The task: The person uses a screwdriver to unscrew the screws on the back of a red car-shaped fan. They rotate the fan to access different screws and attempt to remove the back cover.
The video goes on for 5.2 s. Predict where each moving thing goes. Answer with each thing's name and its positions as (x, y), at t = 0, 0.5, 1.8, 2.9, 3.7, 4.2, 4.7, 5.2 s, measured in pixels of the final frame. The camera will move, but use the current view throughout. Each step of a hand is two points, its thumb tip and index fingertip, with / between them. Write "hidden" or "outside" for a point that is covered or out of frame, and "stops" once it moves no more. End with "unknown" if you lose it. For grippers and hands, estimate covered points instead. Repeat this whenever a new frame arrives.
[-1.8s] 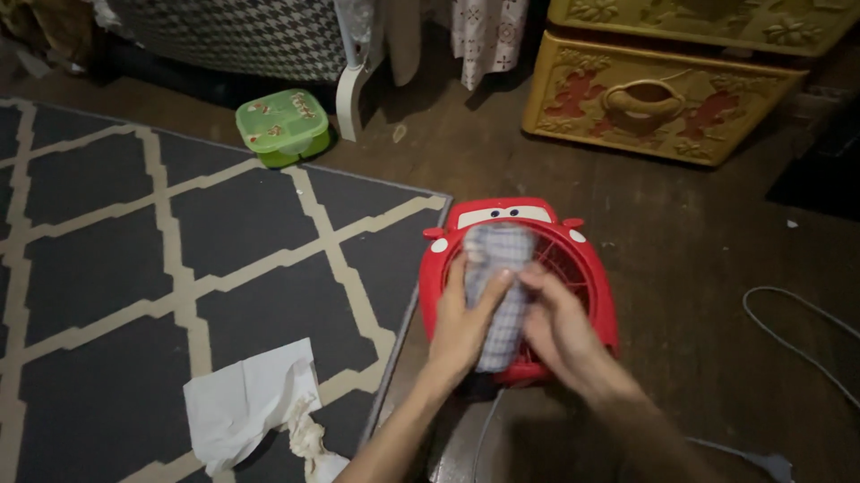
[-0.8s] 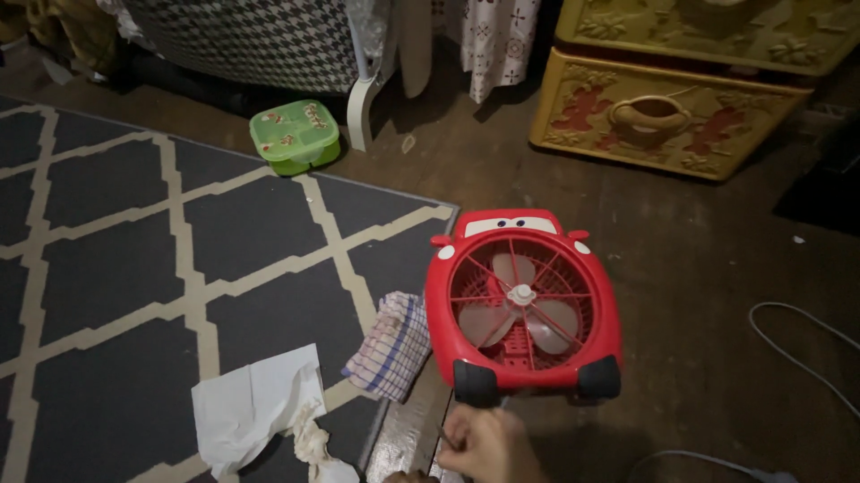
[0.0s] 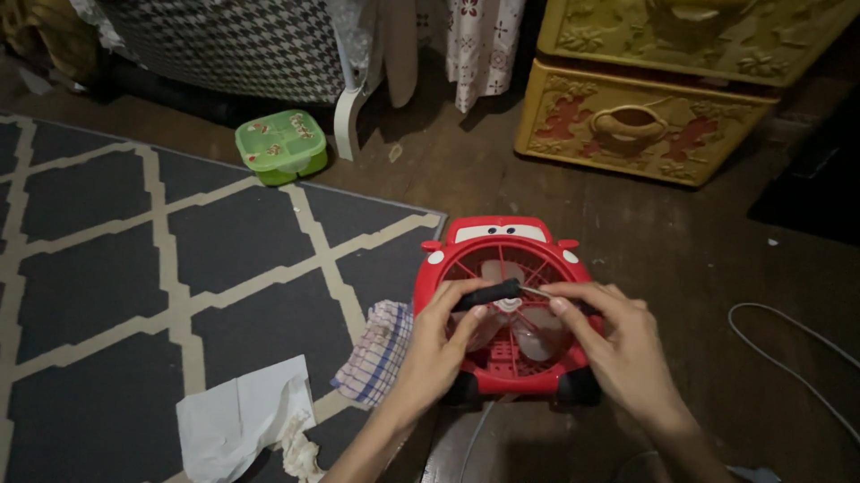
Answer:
black-handled screwdriver: (505, 290) (516, 307) (537, 307) (612, 312) (583, 285) (566, 268) (552, 268) (565, 251)
left hand: (484, 308)/(490, 285) (482, 321)/(492, 294) (519, 321)/(512, 304) (452, 306)/(436, 300) stops
right hand: (556, 304)/(549, 290) (560, 320)/(552, 290) (542, 318)/(525, 297) (589, 314)/(600, 304) (569, 300)/(573, 283) (547, 273)/(576, 283) (546, 290)/(552, 274) (543, 271)/(554, 251)

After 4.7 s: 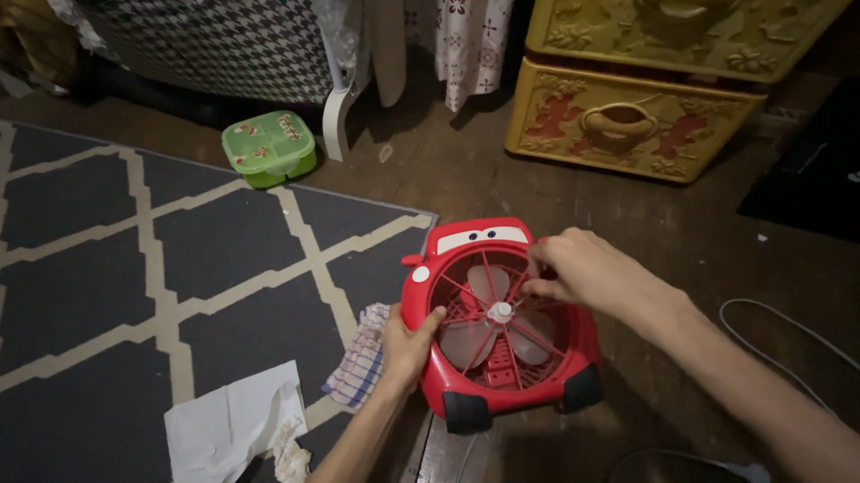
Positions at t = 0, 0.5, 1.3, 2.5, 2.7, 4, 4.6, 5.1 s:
red car-shaped fan: (500, 319) (502, 319) (495, 317) (502, 321) (508, 318) (505, 371) (509, 369) (513, 370)
black-handled screwdriver: (537, 271) (550, 253) hidden (562, 427) (590, 408) (486, 326) (454, 332) (466, 299)
left hand: (440, 310)/(425, 305) (442, 308)/(426, 301) (432, 299)/(419, 298) (404, 227)/(430, 235) (417, 224)/(441, 226) (426, 293)/(455, 282) (435, 287)/(461, 285) (440, 273)/(472, 285)
right hand: (532, 293)/(538, 277) (529, 274)/(540, 254) (607, 268)/(606, 282) (516, 410)/(554, 381) (534, 397)/(572, 370) (466, 328)/(477, 318) (443, 340)/(447, 324) (463, 285)/(483, 300)

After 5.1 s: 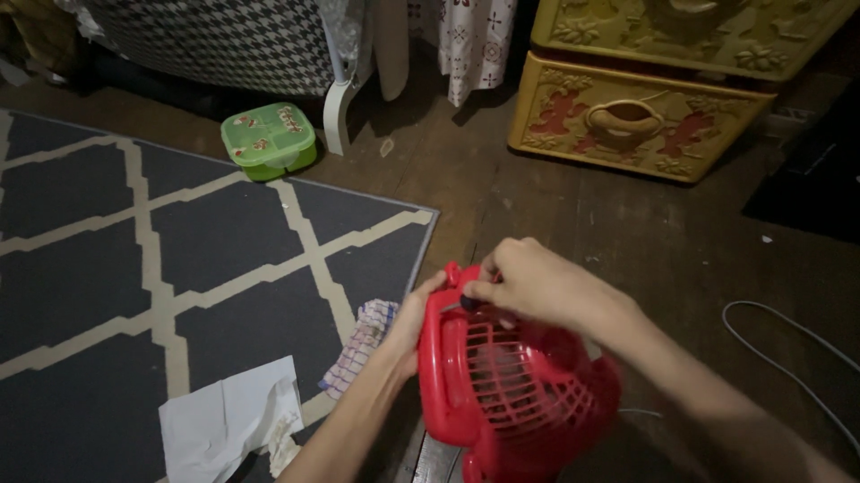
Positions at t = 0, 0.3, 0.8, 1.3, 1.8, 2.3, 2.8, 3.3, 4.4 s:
red car-shaped fan: (515, 373) (525, 371) (525, 364) (511, 371) (509, 376) (499, 377) (482, 368) (480, 370) (466, 369)
black-handled screwdriver: (469, 302) (486, 301) (509, 283) (522, 282) (541, 286) (534, 287) (513, 279) (511, 269) (508, 268)
left hand: (442, 273)/(475, 286) (455, 276)/(481, 283) (468, 257)/(489, 267) (473, 256)/(495, 276) (485, 261)/(498, 277) (488, 249)/(500, 270) (481, 247)/(492, 262) (476, 244)/(486, 254) (439, 300)/(433, 259)
right hand: (466, 288)/(487, 303) (489, 301)/(491, 289) (508, 272)/(537, 310) (510, 262)/(545, 305) (532, 306)/(554, 292) (540, 312)/(544, 273) (505, 297)/(521, 266) (502, 291)/(527, 267) (500, 270)/(535, 244)

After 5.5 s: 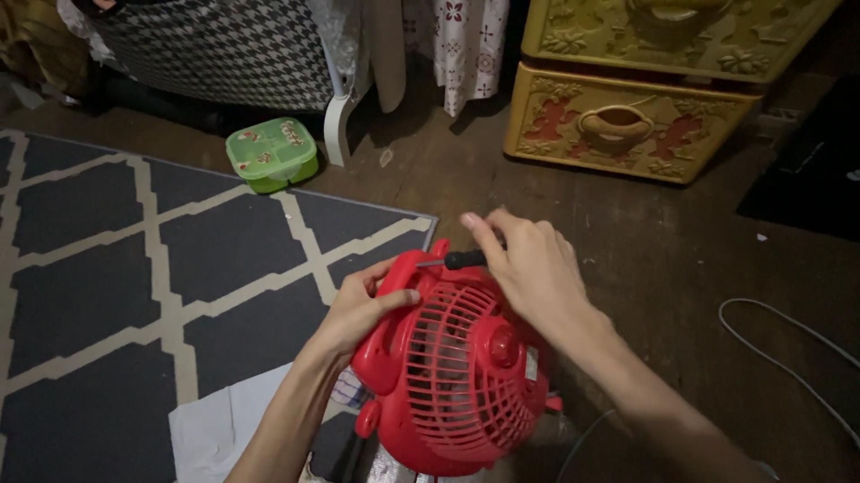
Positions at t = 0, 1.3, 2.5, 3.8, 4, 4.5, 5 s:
red car-shaped fan: (454, 362) (466, 374) (469, 379) (477, 370) (483, 372) (489, 366) (495, 361)
black-handled screwdriver: (461, 259) (455, 263) (447, 273) (433, 368) (435, 366) (462, 358) (461, 356)
left hand: (415, 297)/(416, 260) (417, 313)/(420, 286) (417, 316)/(422, 288) (413, 298)/(433, 289) (420, 300)/(440, 288) (436, 282)/(458, 272) (453, 278)/(476, 263)
right hand: (468, 233)/(482, 229) (459, 242)/(472, 237) (451, 247)/(465, 240) (444, 384)/(432, 361) (429, 368)/(460, 373) (440, 366)/(473, 359) (466, 379)/(478, 352)

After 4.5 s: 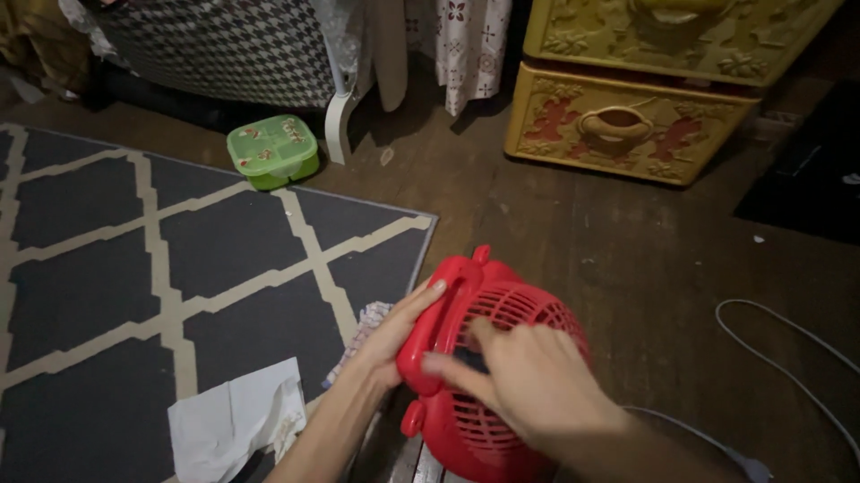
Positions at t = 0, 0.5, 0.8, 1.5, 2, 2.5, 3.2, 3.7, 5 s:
red car-shaped fan: (492, 366) (498, 361) (512, 346) (492, 313) (483, 306) stops
black-handled screwdriver: (466, 358) (465, 356) (536, 358) (543, 340) (522, 324) (541, 338) (531, 337) (529, 330) (533, 336)
left hand: (439, 283)/(461, 273) (457, 279)/(479, 265) (501, 261)/(513, 242) (512, 244)/(492, 211) (489, 232)/(476, 206) (506, 239)/(492, 210) (498, 233)/(488, 209) (501, 235)/(491, 209) (511, 238)/(494, 209)
right hand: (445, 366)/(476, 359) (470, 380)/(482, 353) (514, 344)/(526, 387) (538, 320)/(527, 362) (509, 321)/(515, 337) (527, 318)/(513, 328) (514, 333)/(509, 342) (525, 312)/(515, 350) (546, 330)/(532, 358)

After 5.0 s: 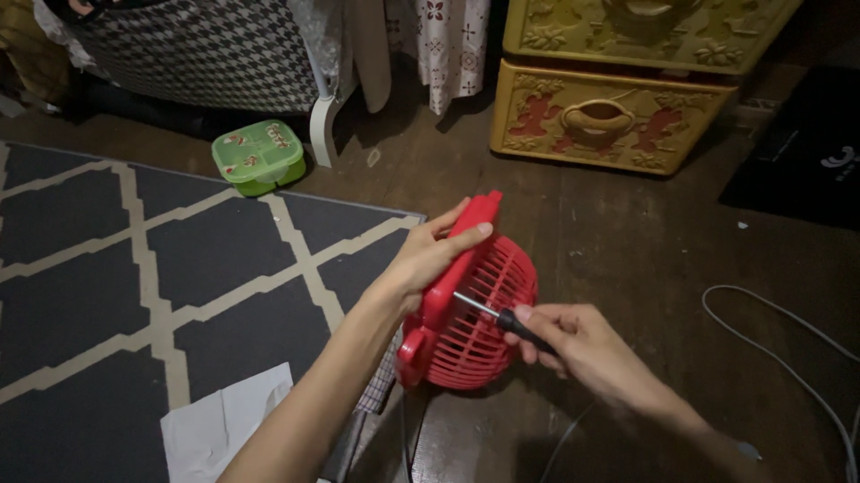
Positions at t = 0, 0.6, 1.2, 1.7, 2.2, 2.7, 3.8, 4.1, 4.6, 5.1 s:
red car-shaped fan: (468, 298) (469, 299) (451, 292) (449, 291) (446, 291) (439, 290) (436, 292) (435, 292) (431, 291) (438, 286)
black-handled screwdriver: (513, 323) (512, 329) (490, 305) (484, 297) (482, 299) (474, 295) (467, 293) (470, 296) (476, 355) (436, 353)
left hand: (487, 227)/(472, 200) (487, 228)/(473, 201) (459, 214)/(456, 194) (450, 211)/(454, 193) (444, 209)/(454, 194) (433, 206)/(448, 195) (428, 207)/(442, 199) (428, 206)/(439, 201) (416, 207)/(415, 213) (407, 215)/(420, 219)
right hand: (525, 317)/(513, 345) (522, 314)/(504, 349) (521, 298)/(506, 300) (516, 287)/(496, 292) (485, 316)/(501, 290) (488, 313)/(504, 287) (502, 289)/(484, 281) (477, 307)/(476, 280) (481, 367)/(483, 348) (439, 369)/(442, 346)

